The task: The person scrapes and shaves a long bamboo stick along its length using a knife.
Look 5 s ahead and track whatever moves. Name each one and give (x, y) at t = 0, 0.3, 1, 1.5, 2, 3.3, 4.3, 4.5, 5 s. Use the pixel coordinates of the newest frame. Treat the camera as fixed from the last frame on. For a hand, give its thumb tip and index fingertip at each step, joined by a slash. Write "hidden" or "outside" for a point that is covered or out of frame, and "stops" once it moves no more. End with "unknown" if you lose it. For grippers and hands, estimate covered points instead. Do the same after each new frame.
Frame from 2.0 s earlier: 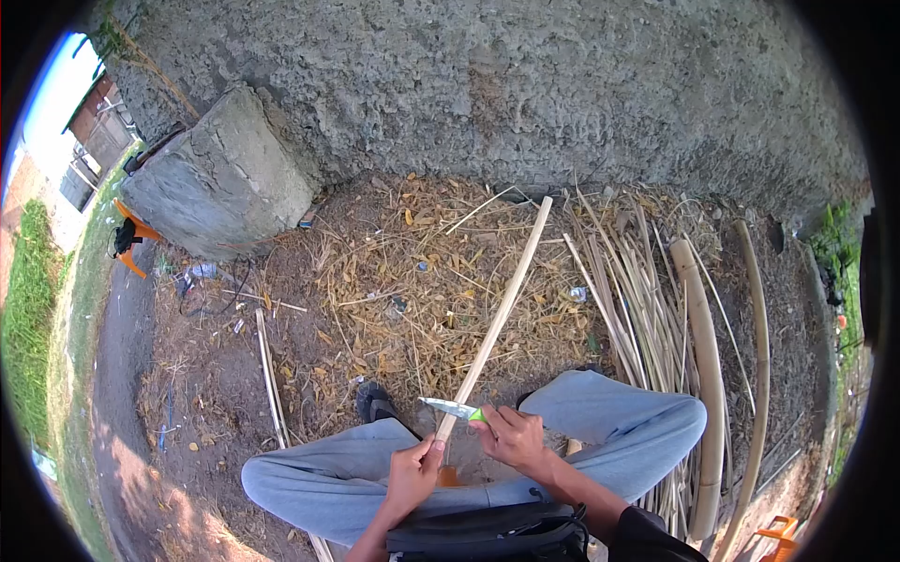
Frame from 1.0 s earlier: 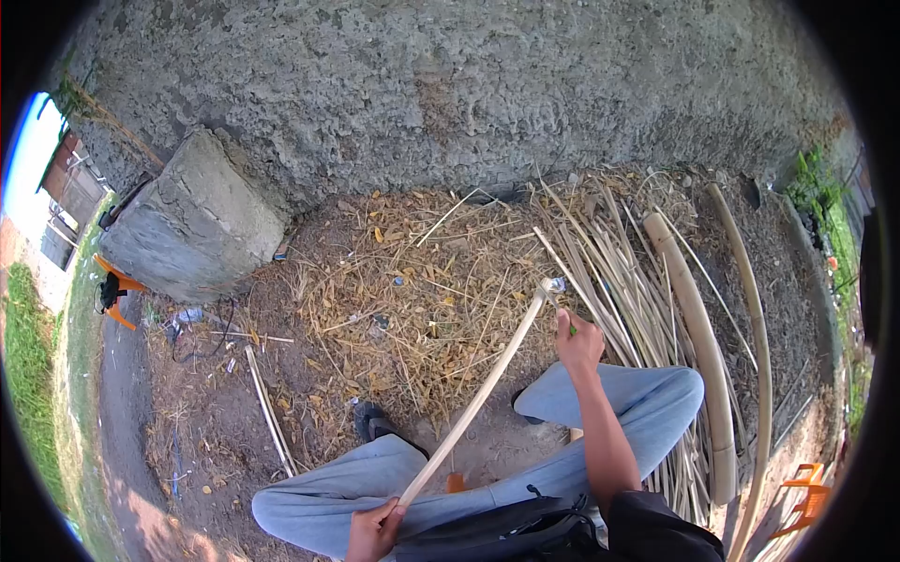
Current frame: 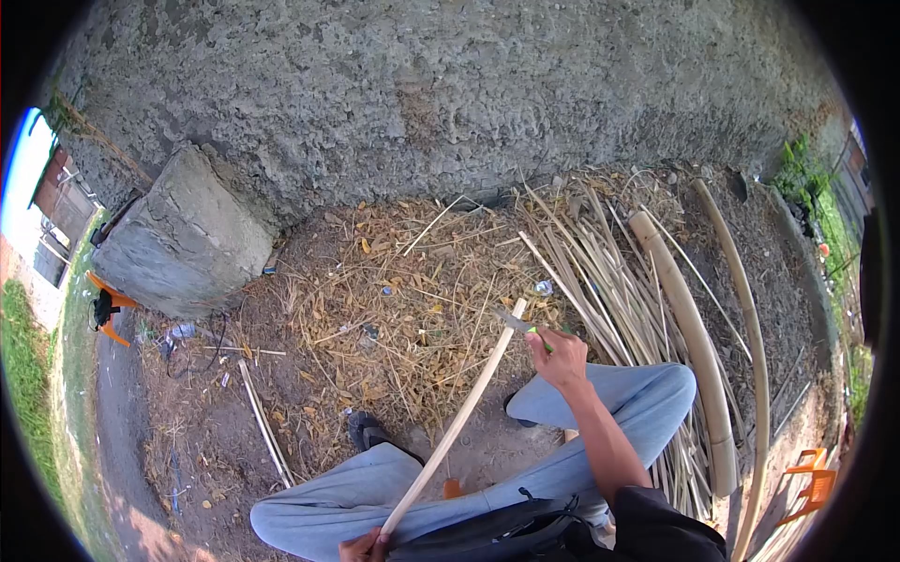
long pale bamboo strip: (458, 423) (465, 429) (466, 337) (467, 347) (462, 357) (450, 383) (464, 403) (460, 405) (463, 423)
knife with green handle: (529, 329) (576, 312) (441, 440) (444, 444) (456, 421) (467, 387) (507, 343) (499, 349) (531, 314)
left hand: (385, 534)/(388, 535) (367, 548)/(372, 542) (417, 464)/(418, 451) (424, 460)/(436, 472) (422, 475)/(434, 470) (392, 512)/(398, 527) (399, 530)/(403, 524) (395, 531)/(399, 524) (393, 540)/(398, 535)
right hand: (529, 336)/(536, 330) (570, 310)/(577, 315) (445, 449)/(446, 436) (448, 453)/(452, 437) (459, 425)/(467, 413) (475, 382)/(484, 373) (505, 354)/(513, 346) (501, 357)/(509, 350) (525, 323)/(534, 318)

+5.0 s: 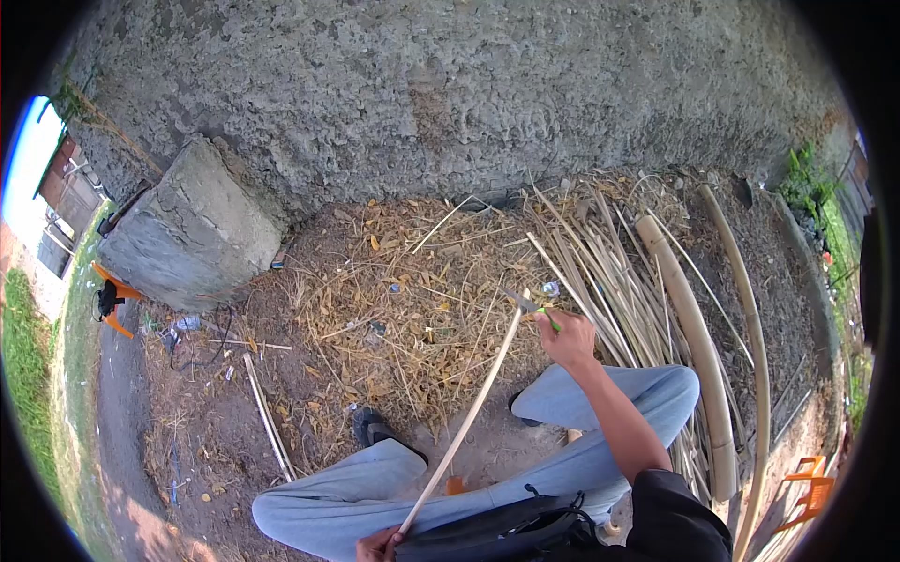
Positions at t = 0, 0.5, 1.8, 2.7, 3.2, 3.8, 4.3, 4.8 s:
long pale bamboo strip: (470, 419) (469, 415) (461, 357) (458, 350) (452, 350) (437, 345) (444, 346) (433, 339)
knife with green handle: (540, 312) (592, 291) (462, 420) (451, 453) (450, 451) (447, 444) (452, 419) (442, 450)
left hand: (397, 535)/(402, 530) (395, 530)/(399, 525) (417, 478)/(437, 488) (421, 475)/(441, 487) (419, 476)/(439, 488) (417, 466)/(434, 478) (416, 464)/(435, 477) (413, 453)/(431, 467)
right hand: (534, 321)/(542, 316) (580, 286)/(581, 300) (463, 429)/(470, 417) (456, 461)/(461, 448) (455, 460)/(461, 447) (452, 451)/(458, 439) (453, 428)/(461, 415) (447, 457)/(452, 444)

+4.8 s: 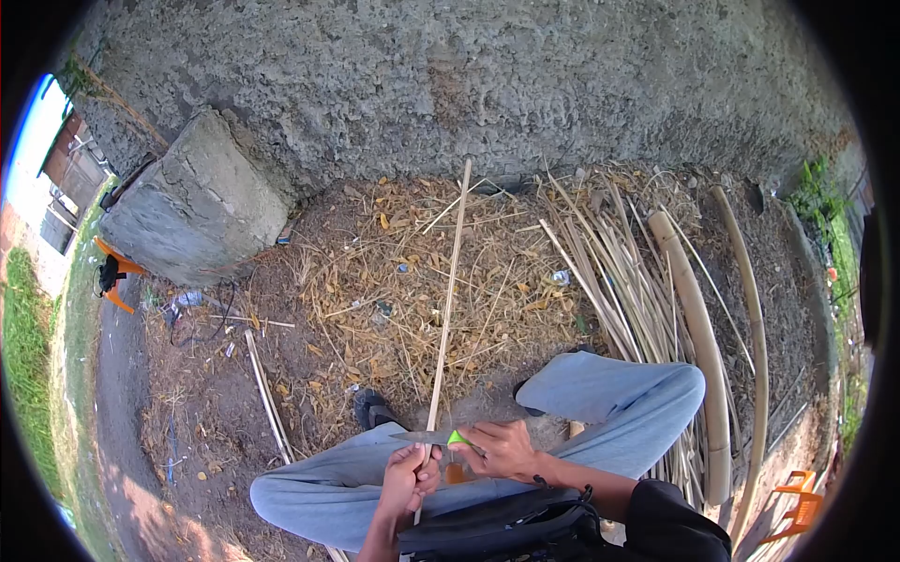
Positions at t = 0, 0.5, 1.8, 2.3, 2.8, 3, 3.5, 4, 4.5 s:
long pale bamboo strip: (446, 323) (468, 340) (501, 417) (462, 393) (465, 390) (464, 391) (452, 400) (453, 402) (447, 399)
knife with green handle: (450, 438) (484, 365) (577, 276) (567, 318) (500, 363) (504, 362) (531, 310) (518, 311) (516, 309)
left hand: (419, 441)/(437, 455) (426, 458)/(442, 475) (382, 530)/(387, 547) (380, 517)/(385, 535) (384, 514)/(393, 527) (377, 512)/(391, 523) (374, 524)/(383, 539) stops
right hand: (455, 446)/(461, 432) (488, 373)/(496, 364) (575, 273)/(577, 284) (561, 312)/(552, 318) (503, 373)/(509, 359) (506, 367)/(514, 355) (532, 315)/(541, 309) (520, 319)/(528, 313) (517, 317)/(524, 310)

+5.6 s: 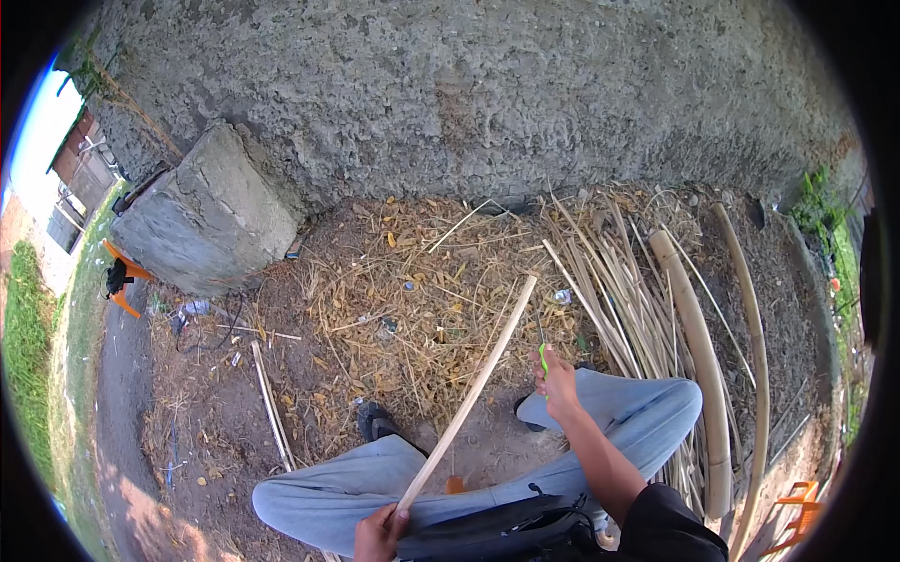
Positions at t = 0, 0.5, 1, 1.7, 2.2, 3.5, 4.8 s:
long pale bamboo strip: (471, 399) (473, 346) (475, 335) (476, 324) (472, 331) (499, 365) (451, 376)
knife with green handle: (543, 351) (469, 415) (462, 424) (462, 430) (488, 384) (524, 350) (530, 344)
left hand: (401, 512)/(399, 505) (421, 459)/(424, 449) (439, 449)/(443, 441) (441, 443)/(452, 453) (439, 446)/(450, 456) (430, 486)/(437, 497) (389, 491)/(386, 481)
right hand: (545, 349)/(530, 361) (473, 420)/(476, 408) (466, 430)/(469, 419) (463, 438)/(469, 424) (490, 390)/(498, 380) (524, 357)/(529, 355) (524, 350)/(532, 345)

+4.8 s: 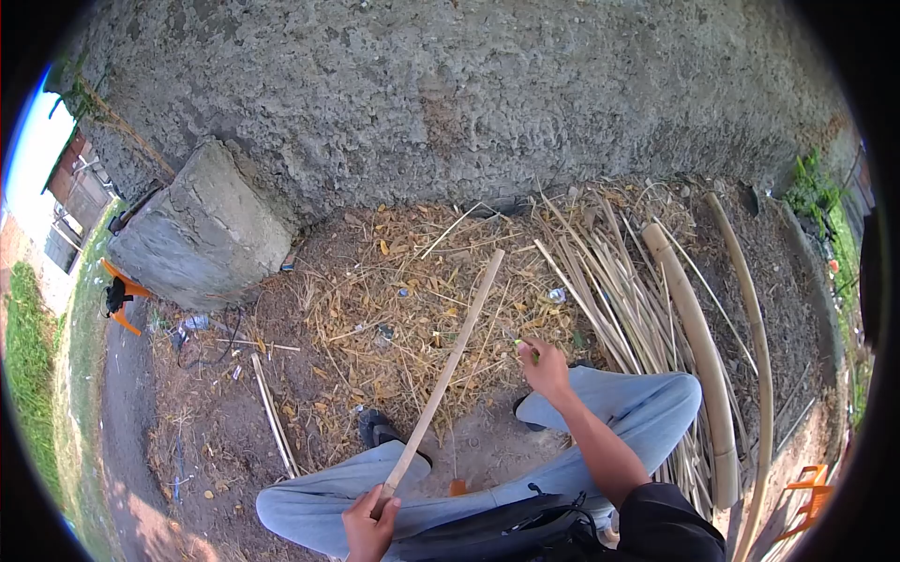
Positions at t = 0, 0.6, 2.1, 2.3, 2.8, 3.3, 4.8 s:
long pale bamboo strip: (444, 379) (452, 326) (475, 346) (461, 321) (458, 320) (487, 359) (451, 319)
knife with green handle: (523, 344) (448, 431) (479, 368) (452, 422) (448, 403) (534, 311) (457, 397)
left hand: (387, 495)/(385, 485) (420, 449)/(431, 451) (442, 469)/(451, 467) (434, 452)/(443, 455) (436, 446)/(442, 445) (433, 484)/(438, 480) (430, 442)/(438, 449)
right hand: (517, 350)/(526, 345) (450, 438)/(457, 430) (481, 379)/(487, 372) (459, 425)/(464, 414) (452, 409)/(459, 400) (531, 319)/(536, 321) (459, 404)/(470, 396)

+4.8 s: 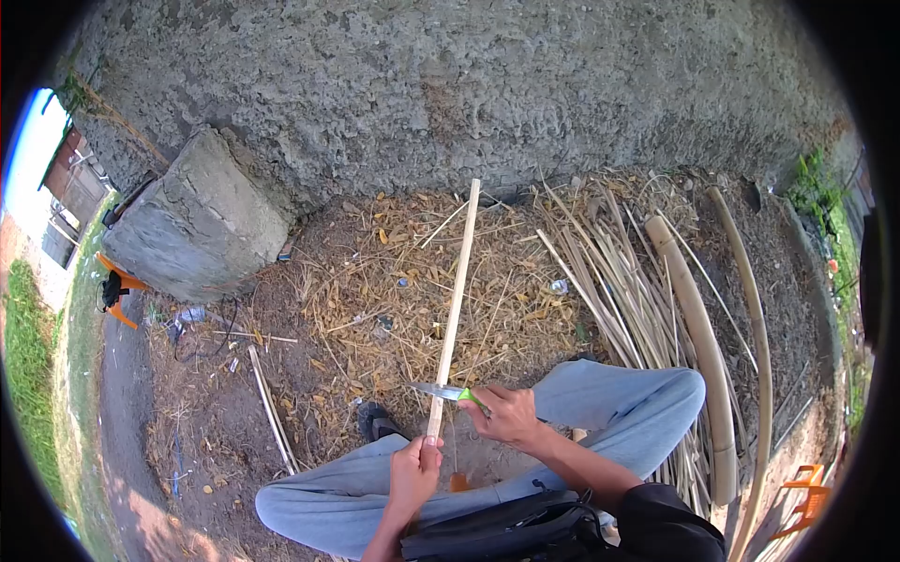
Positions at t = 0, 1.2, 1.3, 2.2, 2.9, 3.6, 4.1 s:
knife with green handle: (461, 393) (462, 423) (461, 425) (458, 411) (449, 422) (444, 425) (449, 412)
right hand: (463, 400)/(474, 393) (464, 431)/(472, 420) (463, 433)/(470, 421) (461, 419)/(471, 407) (454, 423)/(465, 412) stops

